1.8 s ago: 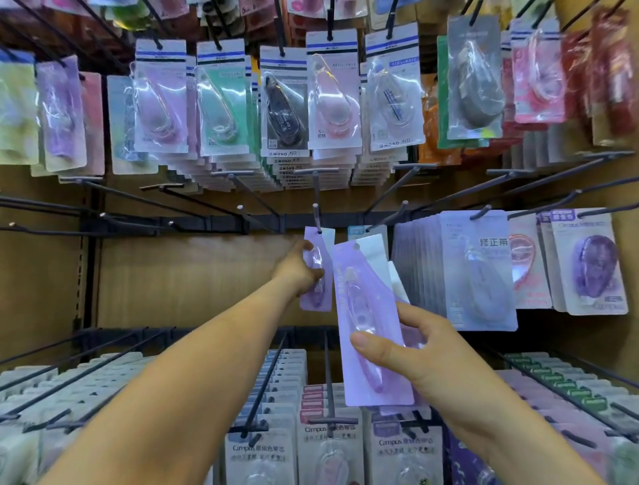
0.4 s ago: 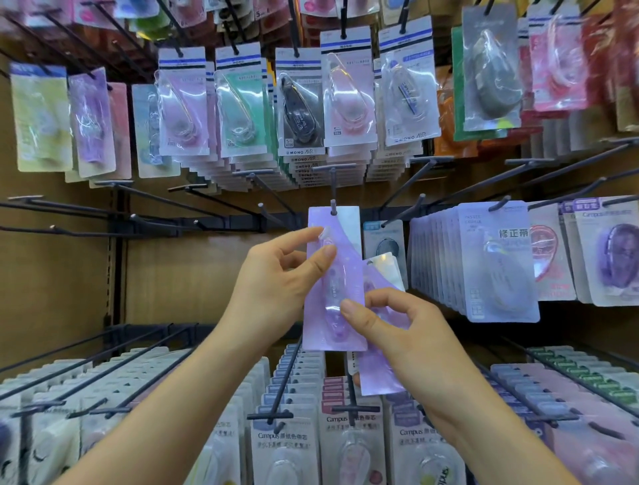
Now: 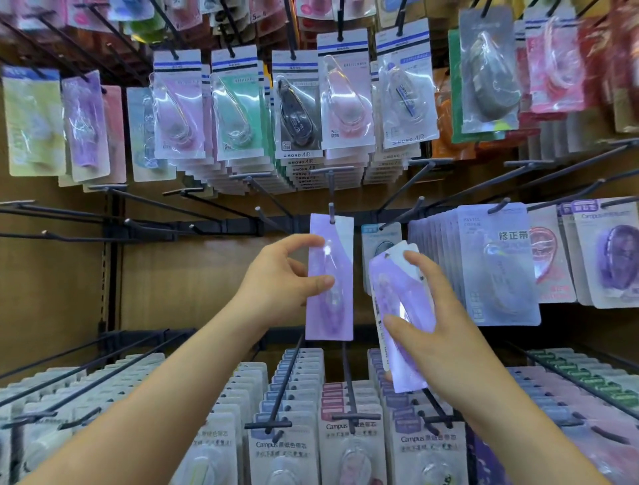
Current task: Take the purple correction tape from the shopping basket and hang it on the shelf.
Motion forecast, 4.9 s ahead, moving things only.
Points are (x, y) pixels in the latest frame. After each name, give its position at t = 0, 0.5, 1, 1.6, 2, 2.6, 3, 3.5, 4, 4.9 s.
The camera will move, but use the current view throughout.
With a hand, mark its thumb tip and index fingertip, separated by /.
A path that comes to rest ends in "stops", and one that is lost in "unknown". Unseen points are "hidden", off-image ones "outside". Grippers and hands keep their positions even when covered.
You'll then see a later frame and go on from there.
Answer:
purple correction tape pack: (329, 277) (333, 269) (340, 268) hidden hidden hidden hidden hidden hidden hidden
purple correction tape pack: (404, 315) (400, 315) (399, 311) (348, 306) (338, 292) (328, 278) (328, 279) (336, 271) (334, 268) (340, 267)
blue correction tape pack: hidden (425, 280) (427, 284) (401, 306) (387, 300) (372, 307) (372, 297) (417, 317) (430, 311) (393, 318)
left hand: (335, 277)/(324, 239) (334, 273)/(329, 247) (332, 250)/(337, 259) (322, 241)/(329, 237) (333, 217)/(339, 221) (331, 206)/(336, 205) (347, 285)/(320, 239) (349, 274)/(326, 236) (344, 278)/(322, 238) (367, 252)/(374, 267)
right hand: (386, 308)/(396, 245) (393, 302)/(395, 281) (399, 300)/(412, 304) (371, 329)/(370, 328) (352, 316)/(357, 334) (345, 306)/(338, 334) (343, 297)/(337, 326) (408, 328)/(420, 278) (422, 333)/(445, 320) (416, 337)/(418, 336)

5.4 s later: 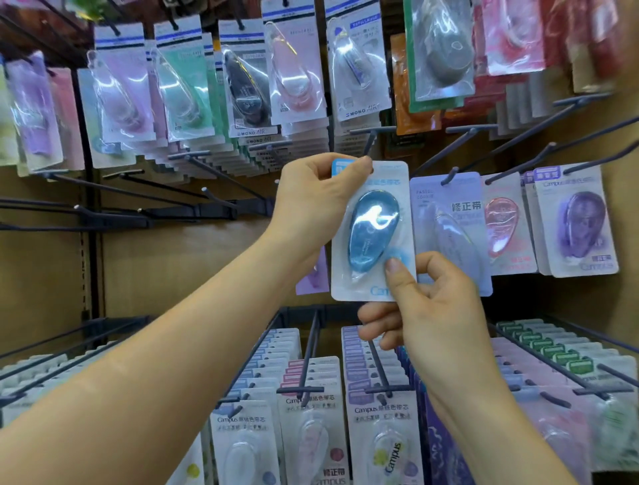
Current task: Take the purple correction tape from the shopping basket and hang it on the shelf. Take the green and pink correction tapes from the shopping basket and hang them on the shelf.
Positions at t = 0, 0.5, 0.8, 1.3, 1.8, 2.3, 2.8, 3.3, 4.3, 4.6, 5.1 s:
blue correction tape pack: (372, 231) (372, 229) (366, 231) (353, 233) (357, 237) (359, 239) (359, 239) hidden hidden hidden hidden
left hand: (367, 164)/(371, 175) (372, 163)/(374, 175) (362, 172)/(367, 186) (351, 231)/(333, 179) (356, 240)/(347, 224) (321, 254)/(335, 258) outside unknown
right hand: (390, 256)/(384, 275) (389, 255)/(381, 274) (385, 249)/(376, 265) (374, 275)/(373, 269) (372, 313)/(374, 325) (376, 335)/(369, 344) outside unknown

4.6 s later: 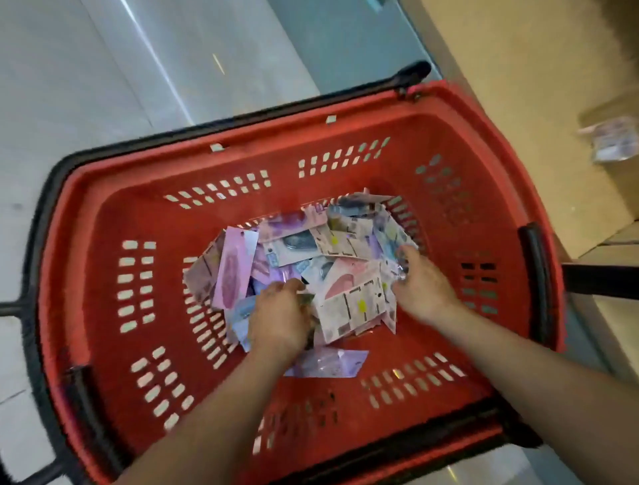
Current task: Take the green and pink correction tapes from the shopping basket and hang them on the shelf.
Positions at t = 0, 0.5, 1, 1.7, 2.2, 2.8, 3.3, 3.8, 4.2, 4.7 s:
green correction tape pack: (296, 308) (296, 308) (282, 322) (236, 370) (159, 450) outside (155, 469) hidden hidden hidden
pink correction tape pack: hidden hidden (402, 299) (360, 299) (371, 254) (304, 297) (332, 201) hidden hidden hidden
pink correction tape pack: hidden hidden hidden hidden hidden (381, 348) (451, 383) hidden hidden hidden
blue correction tape pack: hidden hidden (388, 244) (379, 234) (400, 231) (440, 226) (563, 467) hidden hidden hidden
left hand: (304, 307)/(306, 293) (376, 269)/(368, 287) (287, 263)/(285, 270) (309, 289)/(347, 260) (360, 351)/(356, 295) (239, 309)/(250, 365) (252, 219)/(282, 278) unknown
right hand: (397, 283)/(399, 249) (388, 265)/(396, 238) (399, 276)/(402, 254) (348, 259)/(368, 238) (357, 201)/(362, 191) (437, 229)/(392, 212) (433, 324)/(379, 307) unknown

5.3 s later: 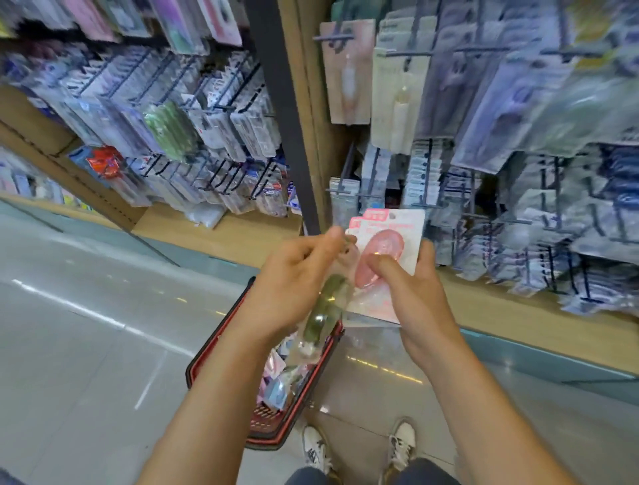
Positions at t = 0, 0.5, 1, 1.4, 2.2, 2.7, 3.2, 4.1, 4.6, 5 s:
green correction tape pack: (326, 305) (534, 235) outside hidden hidden hidden hidden hidden hidden hidden
pink correction tape pack: (384, 264) outside outside hidden hidden hidden hidden hidden hidden hidden
left hand: (343, 228)/(356, 264) (496, 127)/(464, 195) outside unknown
right hand: (368, 256)/(387, 234) (620, 220)/outside outside unknown

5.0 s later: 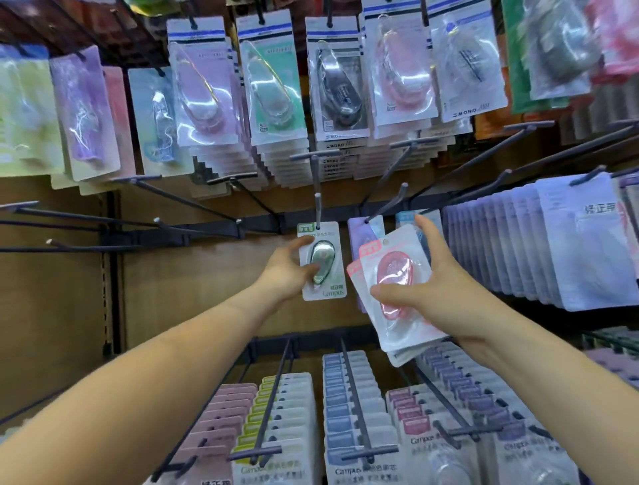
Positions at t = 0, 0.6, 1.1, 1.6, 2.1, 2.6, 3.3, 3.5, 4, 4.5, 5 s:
pink correction tape pack: (399, 287) (384, 289) (338, 273) (324, 311) (279, 305) (281, 292) (275, 290) hidden hidden hidden hidden
pink correction tape pack: (359, 282) (376, 288) (393, 294) (390, 289) (326, 281) (302, 284) (327, 309) (403, 322) (460, 294) (385, 286) (380, 283)
blue correction tape pack: hidden hidden (406, 358) (414, 375) (408, 313) (348, 293) (474, 341) (559, 267) (534, 238) (441, 243) (428, 248)
left hand: (319, 266)/(312, 239) (376, 264)/(367, 267) (340, 275)/(333, 272) (356, 285)/(364, 313) (327, 270)/(332, 271) (341, 293)/(359, 289) (349, 301)/(350, 285) (424, 305)/(395, 250) (482, 275)/(454, 231) (405, 271)/(387, 246) (395, 264)/(377, 248)
right hand: (368, 287)/(406, 212) (356, 280)/(368, 249) (375, 297)/(381, 247) (379, 318)/(377, 255) (398, 316)/(383, 275) (339, 344)/(323, 270) (481, 339)/(482, 308) (583, 277)/(571, 233) (547, 212)/(562, 179) (432, 256)/(431, 223) (424, 275)/(424, 251)

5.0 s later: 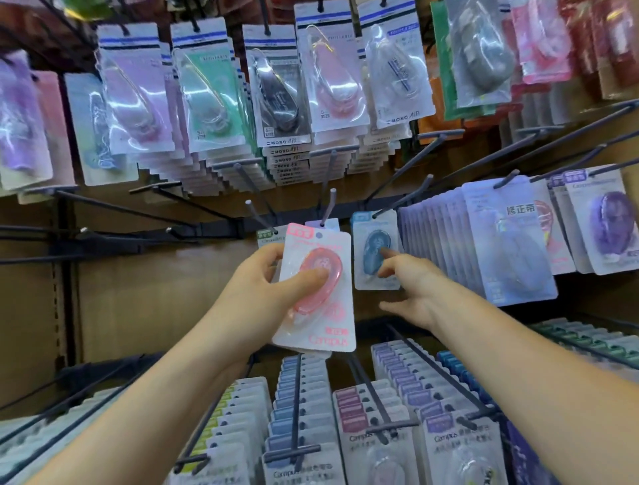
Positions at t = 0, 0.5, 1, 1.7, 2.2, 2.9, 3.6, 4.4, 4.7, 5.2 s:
pink correction tape pack: hidden (342, 346) (521, 263) (632, 200) (633, 205) (538, 225) hidden hidden hidden hidden
pink correction tape pack: (316, 287) (343, 277) (429, 248) (569, 248) (554, 231) (548, 222) (619, 215) (612, 216) (589, 217) (572, 224)
blue correction tape pack: (376, 250) (389, 239) stops
left hand: (326, 269)/(315, 252) (347, 258)/(343, 254) (437, 244)/(391, 185) (580, 227)/(630, 213) (565, 204)/(611, 191) (566, 230)/(569, 168) (600, 138)/(614, 134) (598, 160)/(578, 130) (614, 246)/(571, 206) (570, 258)/(559, 204)
right hand: (372, 276)/(375, 253) (346, 283)/(336, 264) (513, 255)/(492, 218) outside (609, 176)/(628, 179) (531, 232)/(547, 189) outside/(614, 214) (632, 218)/(613, 225) (601, 222)/(591, 226) (591, 257)/(590, 243)

